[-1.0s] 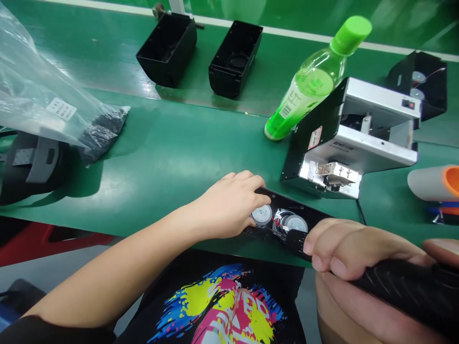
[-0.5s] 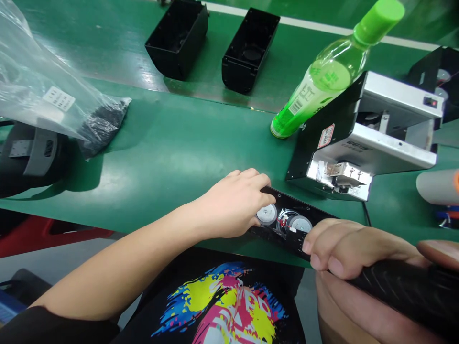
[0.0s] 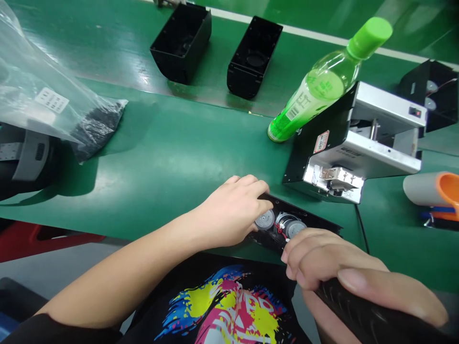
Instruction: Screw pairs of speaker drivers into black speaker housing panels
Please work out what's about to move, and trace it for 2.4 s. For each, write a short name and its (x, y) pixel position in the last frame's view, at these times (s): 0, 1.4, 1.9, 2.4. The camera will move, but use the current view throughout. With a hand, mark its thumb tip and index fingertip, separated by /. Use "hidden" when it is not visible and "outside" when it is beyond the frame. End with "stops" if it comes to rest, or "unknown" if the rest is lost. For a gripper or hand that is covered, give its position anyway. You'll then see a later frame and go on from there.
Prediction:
black electric screwdriver: (351, 304) hidden hidden (395, 193)
left hand: (257, 220)/(266, 210) (252, 242)/(256, 171) (255, 251)/(257, 177) (261, 255)/(262, 176)

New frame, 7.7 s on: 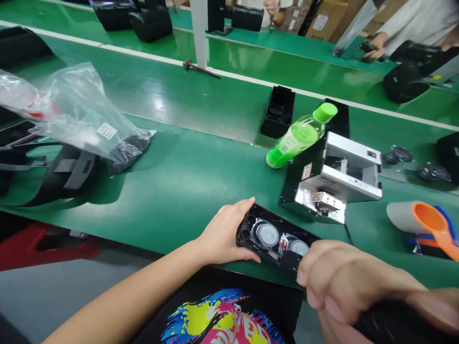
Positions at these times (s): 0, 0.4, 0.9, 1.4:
black electric screwdriver: (380, 317) (323, 274) (304, 264) (285, 277)
black housing panel with two drivers: (280, 243) (275, 237) (272, 237) (276, 237)
right hand: outside/(367, 310) (358, 282)/(328, 257) (314, 252)/(302, 249) (288, 271)/(276, 283)

